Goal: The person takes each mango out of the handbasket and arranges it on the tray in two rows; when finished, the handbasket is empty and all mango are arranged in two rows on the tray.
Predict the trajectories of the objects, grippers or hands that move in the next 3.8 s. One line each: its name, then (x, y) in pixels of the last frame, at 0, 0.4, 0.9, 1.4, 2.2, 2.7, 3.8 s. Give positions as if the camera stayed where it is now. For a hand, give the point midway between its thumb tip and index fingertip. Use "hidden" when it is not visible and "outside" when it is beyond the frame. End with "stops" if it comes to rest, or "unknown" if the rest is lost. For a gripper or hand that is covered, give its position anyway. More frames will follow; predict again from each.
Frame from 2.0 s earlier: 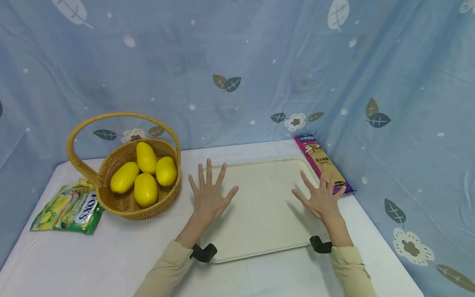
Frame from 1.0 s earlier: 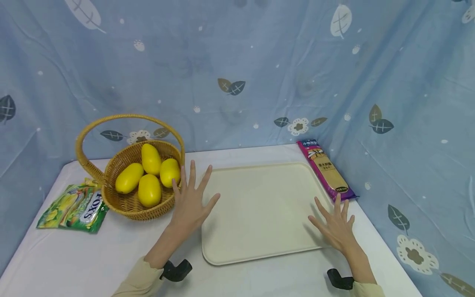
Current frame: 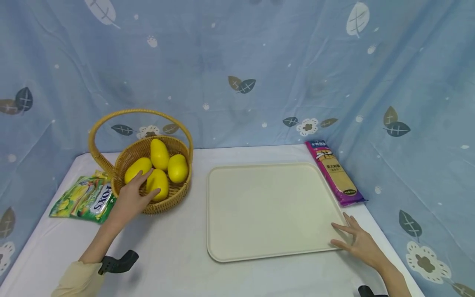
right hand: (334, 235) (337, 241) (344, 242) stops

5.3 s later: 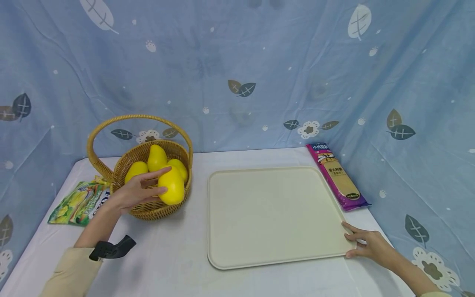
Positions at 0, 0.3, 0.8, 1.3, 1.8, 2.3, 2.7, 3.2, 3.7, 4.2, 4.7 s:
yellow mango: (171, 185) (183, 187) (211, 192) (232, 190) (242, 188) (256, 185) (268, 183) (276, 182) (282, 181) (287, 179) (288, 179)
left hand: (169, 181) (181, 182) (211, 188) (233, 186) (245, 186) (259, 181) (272, 180) (280, 178) (287, 177) stops

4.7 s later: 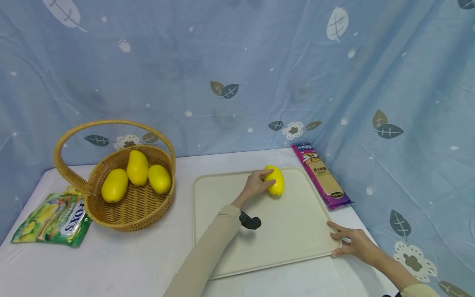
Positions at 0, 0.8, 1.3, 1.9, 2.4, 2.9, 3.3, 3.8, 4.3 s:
left hand: (276, 176) (276, 178) (270, 176) (244, 171) (213, 173) (170, 175) (149, 170) (158, 169) (154, 179)

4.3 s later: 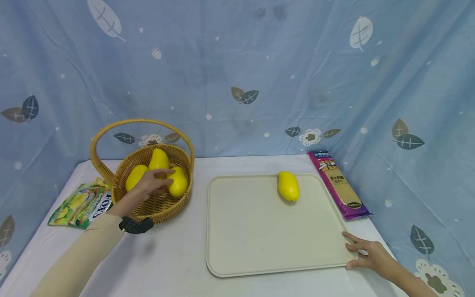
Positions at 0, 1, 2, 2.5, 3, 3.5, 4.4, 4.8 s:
yellow mango: (177, 181) (177, 184) (174, 180) (173, 181) (181, 181) (195, 183) (225, 185) (235, 186)
left hand: (173, 177) (177, 179) (170, 173) (166, 174) (173, 175) (189, 177) (220, 179) (230, 180)

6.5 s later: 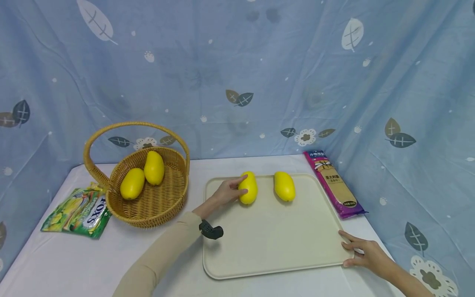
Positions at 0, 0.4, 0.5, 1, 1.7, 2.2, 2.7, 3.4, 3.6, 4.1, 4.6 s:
left hand: (248, 184) (245, 184) (245, 184) (243, 183) (237, 183) (227, 184) (200, 180) (160, 163) (156, 161) (154, 162) (159, 166)

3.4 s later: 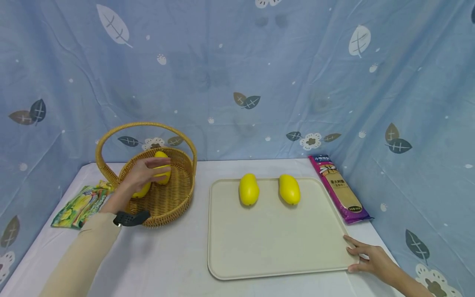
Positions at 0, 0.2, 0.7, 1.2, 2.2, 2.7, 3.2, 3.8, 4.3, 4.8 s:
yellow mango: (162, 167) (162, 167) (162, 167) (166, 169) (175, 176) (178, 175) (175, 176) (175, 179) (176, 179) (185, 184)
left hand: (168, 163) (164, 161) (162, 162) (166, 166) (175, 171) (175, 170) (170, 172) (169, 174) (169, 174) (179, 179)

